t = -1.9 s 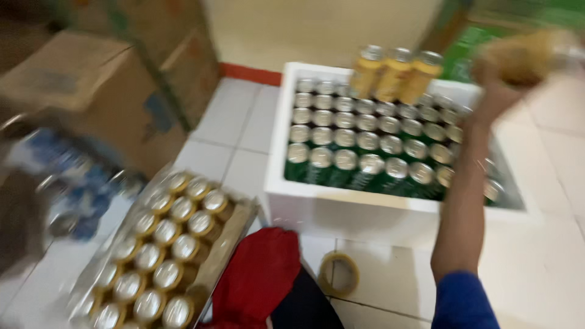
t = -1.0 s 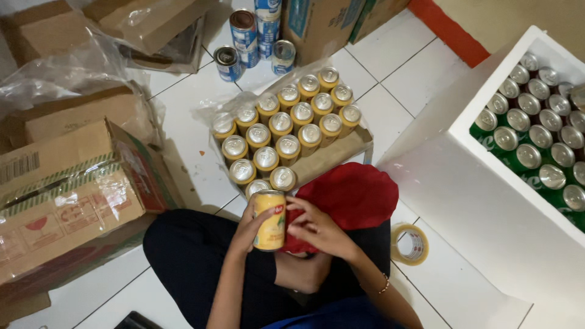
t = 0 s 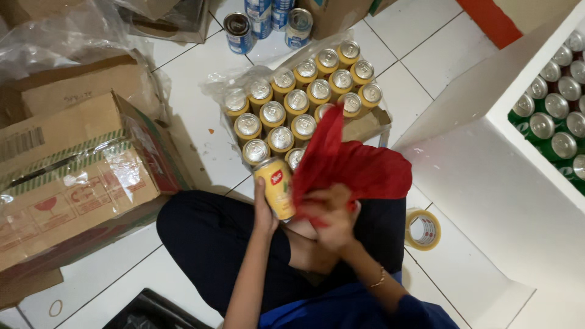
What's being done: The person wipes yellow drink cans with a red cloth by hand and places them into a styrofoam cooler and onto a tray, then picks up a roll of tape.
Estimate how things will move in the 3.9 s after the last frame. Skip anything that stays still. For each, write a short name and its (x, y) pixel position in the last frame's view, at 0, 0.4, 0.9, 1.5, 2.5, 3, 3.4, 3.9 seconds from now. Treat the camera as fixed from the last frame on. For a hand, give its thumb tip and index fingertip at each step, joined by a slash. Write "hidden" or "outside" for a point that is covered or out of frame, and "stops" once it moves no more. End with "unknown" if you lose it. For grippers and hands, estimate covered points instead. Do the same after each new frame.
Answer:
yellow drink can: (276, 189) (286, 205) (285, 205) (271, 190) (277, 199) (261, 180) (274, 211) hidden
red cloth: (343, 167) (341, 179) (335, 182) (336, 186) (350, 188) (340, 185) (332, 181) (327, 181)
left hand: (260, 179)/(276, 173) (274, 183)/(280, 173) (268, 180)/(279, 174) (258, 178)/(279, 171) (255, 181)/(278, 176) (236, 175)/(265, 162) (261, 187)/(275, 178) (264, 188)/(265, 174)
right hand: (308, 220)/(305, 212) (291, 195)/(281, 180) (285, 222)/(275, 205) (288, 223)/(280, 205) (298, 204)/(293, 178) (350, 181)/(336, 181) (274, 214)/(266, 190) (273, 225)/(265, 202)

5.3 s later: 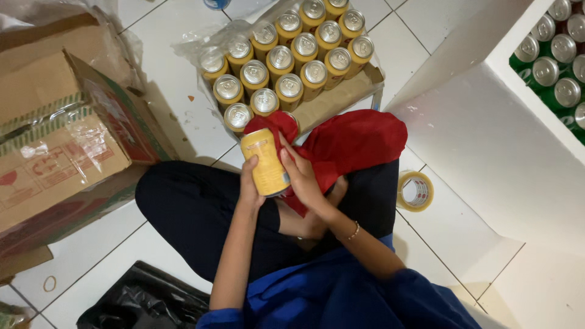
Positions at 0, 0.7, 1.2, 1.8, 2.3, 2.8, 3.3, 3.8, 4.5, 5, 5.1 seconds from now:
yellow drink can: (265, 162) (262, 153) (261, 154) (261, 155) (251, 151) (242, 145) (234, 141) (245, 147) (246, 150) (240, 151) (236, 151)
red cloth: (336, 148) (338, 145) (333, 144) (341, 145) (336, 150) (331, 145) (322, 149) (338, 147) stops
left hand: (257, 156)/(266, 148) (244, 151)/(261, 142) (251, 150)/(254, 139) (249, 150)/(265, 145) (234, 152)/(252, 138) (242, 147)/(245, 132) (236, 150)/(249, 140) (264, 157)/(244, 141) (268, 159)/(240, 137) (262, 160)/(235, 138) (263, 161)/(233, 138)
right hand: (284, 159)/(278, 142) (279, 153)/(278, 126) (261, 178)/(254, 154) (266, 168)/(278, 132) (264, 189)/(270, 166) (301, 150)/(304, 138) (269, 185)/(255, 167) (281, 176)/(271, 147) (293, 180)/(285, 157) (283, 189)/(272, 164) (292, 189)/(282, 168)

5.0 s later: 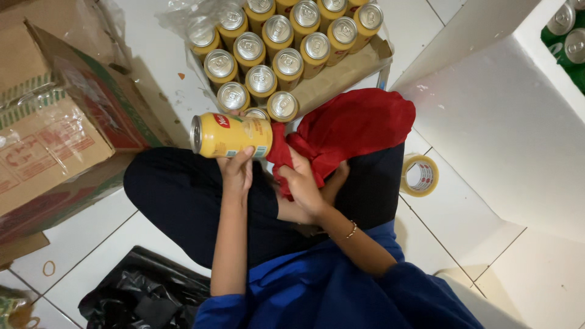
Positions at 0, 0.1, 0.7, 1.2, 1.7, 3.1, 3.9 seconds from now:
yellow drink can: (232, 136) (229, 136) (263, 150) (261, 145) (258, 141) (328, 151) (336, 88)
left hand: (257, 146)/(227, 121) (257, 147)/(225, 122) (280, 154)/(258, 127) (279, 158)/(257, 131) (280, 156)/(256, 129) (307, 141)/(312, 136) (320, 148)/(313, 121)
right hand: (280, 175)/(268, 149) (289, 175)/(278, 153) (278, 155)/(259, 143) (285, 162)/(264, 149) (296, 170)/(274, 160) (342, 170)/(346, 132) (334, 117)/(359, 75)

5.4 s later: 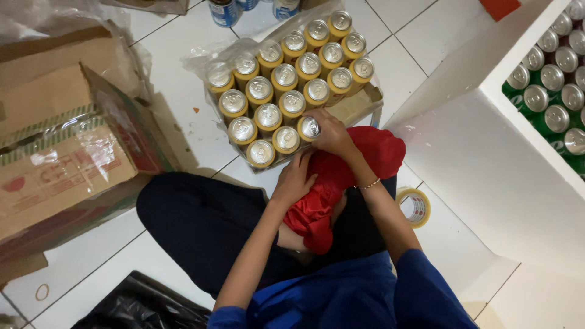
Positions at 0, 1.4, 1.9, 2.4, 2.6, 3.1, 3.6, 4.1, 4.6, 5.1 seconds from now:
yellow drink can: hidden outside outside outside (466, 133) (288, 148) (247, 142) (254, 149) (282, 135) (268, 138)
red cloth: (331, 181) (331, 181) (331, 181) (331, 181) (331, 181) (331, 181) (339, 169) (342, 173) (311, 159) (306, 165)
right hand: (311, 144)/(300, 116) outside outside outside (440, 140)/(474, 138) (286, 178)/(304, 135) (281, 225)/(281, 196) (337, 164)/(334, 160) (275, 170)/(267, 156) (267, 185)/(262, 172)

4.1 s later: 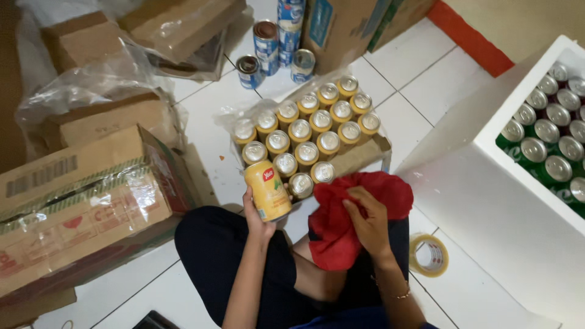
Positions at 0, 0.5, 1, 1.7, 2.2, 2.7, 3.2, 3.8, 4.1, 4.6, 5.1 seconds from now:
yellow drink can: (268, 191) (294, 178) (281, 181) (273, 177) (264, 187) (272, 192) (281, 186) (277, 201) (277, 181) (276, 217) (269, 201)
red cloth: (352, 215) (321, 200) (316, 206) (304, 210) (305, 206) (332, 222) (315, 215) (329, 208) (318, 211) (317, 200) (315, 200)
left hand: (251, 192)/(270, 183) (269, 199)/(283, 195) (267, 198)/(282, 192) (260, 185)/(281, 180) (255, 191)/(273, 186) (255, 190)/(276, 183) (269, 200)/(281, 192) (270, 194)/(283, 187) (266, 192)/(272, 183) (265, 192)/(282, 186) (258, 191)/(276, 184)
right hand: (344, 205)/(340, 201) (286, 210)/(279, 196) (279, 224)/(274, 211) (281, 216)/(282, 196) (288, 208)/(290, 188) (359, 220)/(358, 218) (275, 233)/(274, 226) (294, 199)/(296, 191) (286, 226)/(287, 215) (291, 203)/(289, 194) (287, 207)/(292, 191)

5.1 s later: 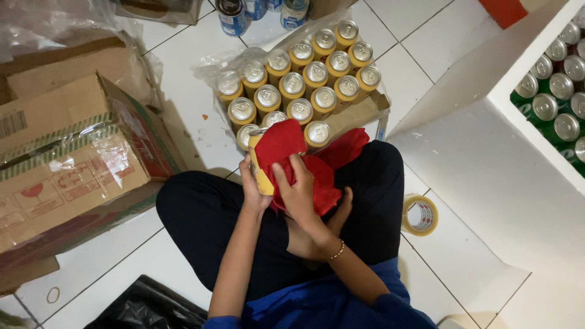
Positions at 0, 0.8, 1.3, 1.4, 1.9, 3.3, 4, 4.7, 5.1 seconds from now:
yellow drink can: (259, 164) (262, 153) (268, 165) (271, 165) (260, 150) (265, 156) (253, 155) (248, 157) (253, 177)
red cloth: (306, 163) (320, 167) (321, 169) (322, 172) (312, 168) (313, 176) (308, 174) (307, 171) (303, 168)
left hand: (247, 154)/(266, 146) (245, 153)/(262, 142) (256, 159)/(274, 151) (256, 160)/(273, 151) (246, 147)/(262, 139) (243, 148)/(258, 141) (237, 151)/(258, 144) (232, 154)/(257, 147) (238, 152)/(258, 145)
right hand: (278, 171)/(283, 153) (330, 167)/(332, 155) (289, 155)/(280, 144) (293, 151)/(282, 146) (277, 170)/(271, 152) (285, 188)/(279, 173) (275, 188)/(270, 186) (272, 188)/(268, 168) (254, 165)/(256, 157)

